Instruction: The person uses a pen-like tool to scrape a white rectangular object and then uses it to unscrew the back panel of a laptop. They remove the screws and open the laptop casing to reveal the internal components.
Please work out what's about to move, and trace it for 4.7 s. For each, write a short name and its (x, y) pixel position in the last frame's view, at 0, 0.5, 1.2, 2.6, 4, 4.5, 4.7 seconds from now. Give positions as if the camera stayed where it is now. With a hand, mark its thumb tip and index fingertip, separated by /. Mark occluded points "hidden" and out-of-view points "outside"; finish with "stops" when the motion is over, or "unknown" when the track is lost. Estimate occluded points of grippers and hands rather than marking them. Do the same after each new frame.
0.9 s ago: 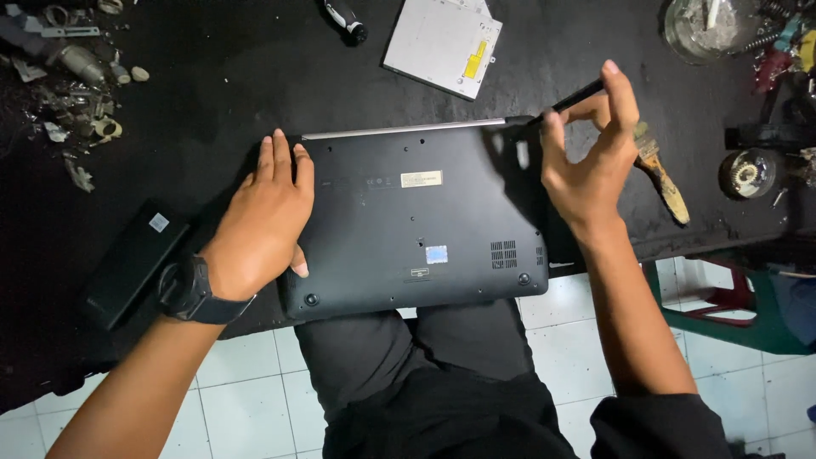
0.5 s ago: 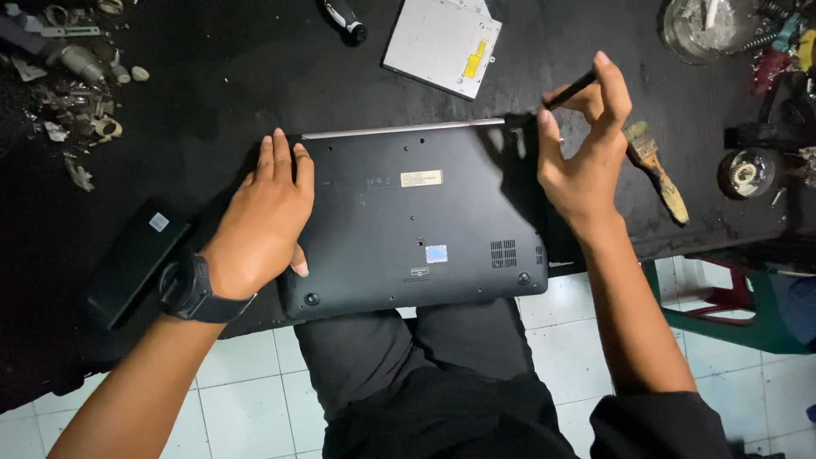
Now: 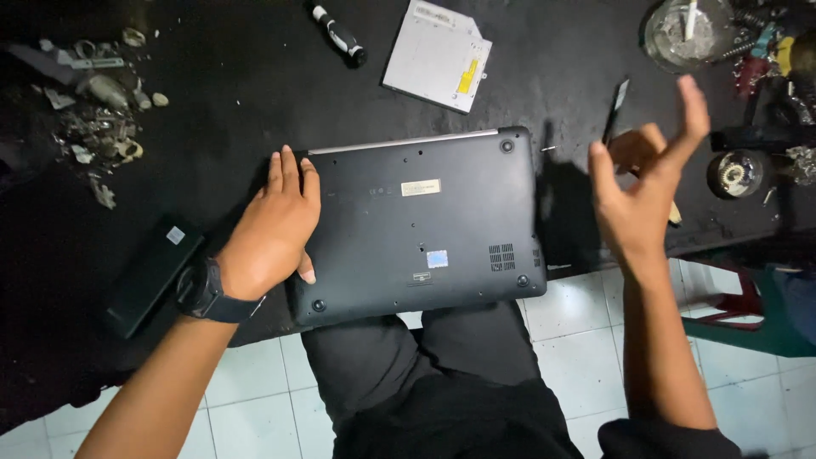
black pen-like tool: (615, 112) (562, 181) stops
dark laptop back panel: (416, 226) (416, 226) (410, 228) outside outside hidden hidden
left hand: (298, 287)/(306, 164) (312, 251)/(270, 190) (292, 227)/(290, 227) outside outside/(182, 10) (381, 253)/(373, 208) (383, 253)/(374, 209)
right hand: (596, 141)/(684, 81) (558, 200)/(580, 168) (477, 276)/(487, 228) (464, 320)/(464, 317) (462, 317)/(462, 317) (481, 315)/(481, 320) (490, 314)/(486, 319)

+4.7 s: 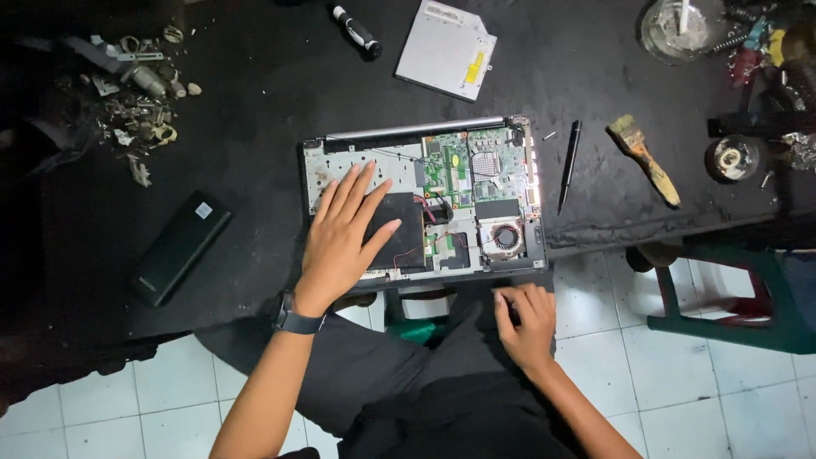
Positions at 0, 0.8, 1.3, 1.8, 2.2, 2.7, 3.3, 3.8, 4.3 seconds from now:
wooden-handled paintbrush: (644, 158) (644, 158) (644, 158) (640, 155) (660, 156) (447, 208) (399, 186) (361, 169) (372, 143)
left hand: (400, 224)/(391, 184) (394, 223)/(394, 180) (391, 223)/(389, 179) (392, 222)/(389, 183) (393, 221)/(392, 183) (347, 196)/(333, 163) (353, 333)/(360, 301) (391, 327)/(381, 272) (402, 329)/(391, 271)
right hand: (499, 293)/(495, 297) (573, 308)/(568, 305) (670, 219)/(702, 181) (662, 196)/(677, 183) (696, 179)/(698, 178) (470, 189)/(463, 173) (311, 254)/(324, 245) (347, 168)/(363, 169) (354, 120)/(369, 118)

